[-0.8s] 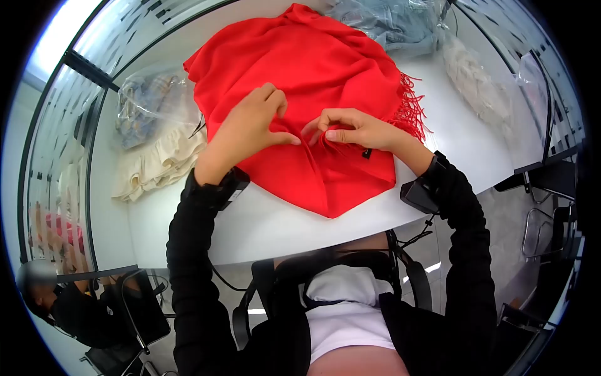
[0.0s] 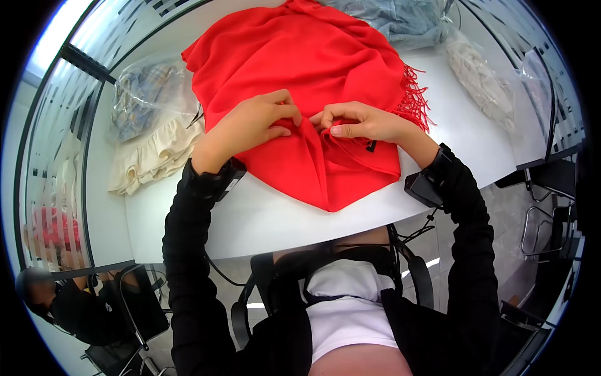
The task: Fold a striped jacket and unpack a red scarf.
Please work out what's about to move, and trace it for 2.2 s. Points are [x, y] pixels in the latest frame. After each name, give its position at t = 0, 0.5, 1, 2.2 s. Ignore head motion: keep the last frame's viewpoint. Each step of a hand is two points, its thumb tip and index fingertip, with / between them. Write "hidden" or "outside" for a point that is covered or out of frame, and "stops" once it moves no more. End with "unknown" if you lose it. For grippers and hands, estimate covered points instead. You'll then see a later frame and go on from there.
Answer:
left hand: [287, 132]/[293, 121] [291, 124]/[294, 120] [275, 121]/[278, 115] [307, 133]/[313, 124]
right hand: [331, 133]/[335, 133] [330, 137]/[333, 139] [332, 139]/[334, 139] [333, 158]/[335, 151]

